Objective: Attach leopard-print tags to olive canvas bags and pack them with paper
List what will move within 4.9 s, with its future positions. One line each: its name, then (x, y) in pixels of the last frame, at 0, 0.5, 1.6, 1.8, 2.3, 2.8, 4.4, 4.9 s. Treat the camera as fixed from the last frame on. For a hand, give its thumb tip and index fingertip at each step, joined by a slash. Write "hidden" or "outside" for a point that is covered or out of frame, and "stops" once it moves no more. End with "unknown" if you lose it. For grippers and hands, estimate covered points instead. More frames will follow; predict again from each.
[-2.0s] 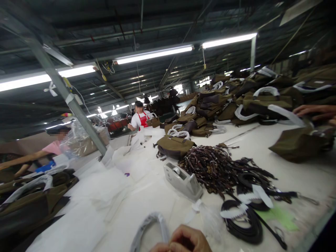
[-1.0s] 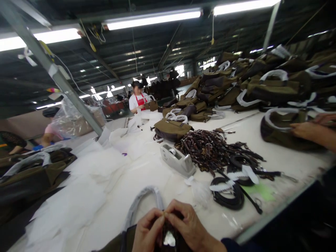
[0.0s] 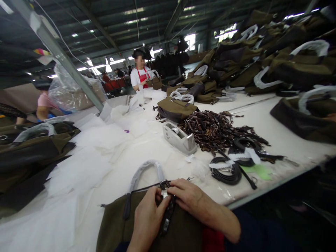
leopard-print tag: (166, 203) (164, 204) (161, 209) (160, 211) (159, 212) (162, 209) hidden hidden
left hand: (166, 196)/(162, 198) (162, 195)/(161, 196) (166, 207)/(168, 212) (166, 210)/(168, 210) (164, 214)/(168, 208) (163, 215)/(167, 203) unknown
right hand: (176, 200)/(167, 195) (172, 199)/(166, 195) (168, 208)/(166, 209) (167, 211)/(160, 207) (164, 214)/(158, 213) (165, 228)/(165, 229) unknown

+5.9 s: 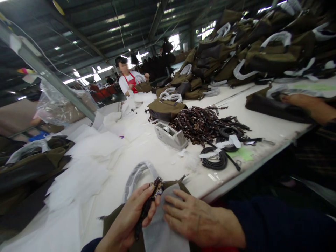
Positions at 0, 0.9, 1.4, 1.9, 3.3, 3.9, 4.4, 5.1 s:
olive canvas bag with white-wrapped handles: (147, 220) (147, 220) (148, 223) (150, 213) (149, 197) stops
leopard-print tag: (155, 192) (157, 193) (153, 197) (154, 189) (164, 187) (162, 186) (162, 182) hidden
white paper sheet: (165, 224) (167, 222) (165, 221) (162, 218) (151, 208) (147, 206) (143, 202) (141, 199)
left hand: (156, 184)/(159, 196) (157, 193)/(161, 199) (156, 194)/(159, 195) (160, 191)/(159, 194) (165, 181)/(163, 187) (163, 184)/(162, 185) (162, 191)/(169, 189) (164, 191)/(164, 180)
right hand: (174, 229)/(166, 223) (178, 224)/(167, 216) (126, 191)/(126, 187) (136, 170)/(138, 171) (176, 190)/(180, 193) (171, 189)/(173, 191) (167, 184)/(170, 185) (165, 181)/(166, 182)

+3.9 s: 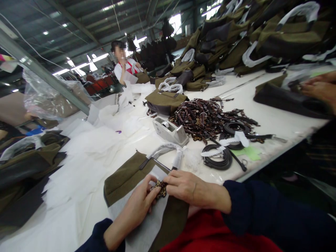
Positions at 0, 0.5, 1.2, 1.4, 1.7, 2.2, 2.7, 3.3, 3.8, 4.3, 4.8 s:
white paper sheet: (143, 211) (139, 207) (137, 204) (138, 202) (139, 202) (137, 202) (137, 201) (134, 204) (134, 205) (136, 206) (136, 205)
left hand: (161, 187)/(160, 187) (160, 195)/(168, 192) (161, 196)/(161, 182) (160, 195)/(158, 189) (155, 194)/(152, 202) (154, 196)/(162, 187) (159, 195)/(163, 190) (160, 192)/(162, 190) (156, 188)/(160, 183) (160, 188)/(163, 192) (160, 188)/(165, 183)
right hand: (169, 193)/(172, 195) (166, 186)/(168, 187) (163, 183)/(165, 183) (163, 184)/(165, 183) (162, 185)/(163, 183) (160, 184)/(163, 182) (161, 177)/(161, 173) (159, 180)/(160, 182) (160, 186)/(163, 187) (170, 201)/(164, 192) (170, 205)/(162, 190)

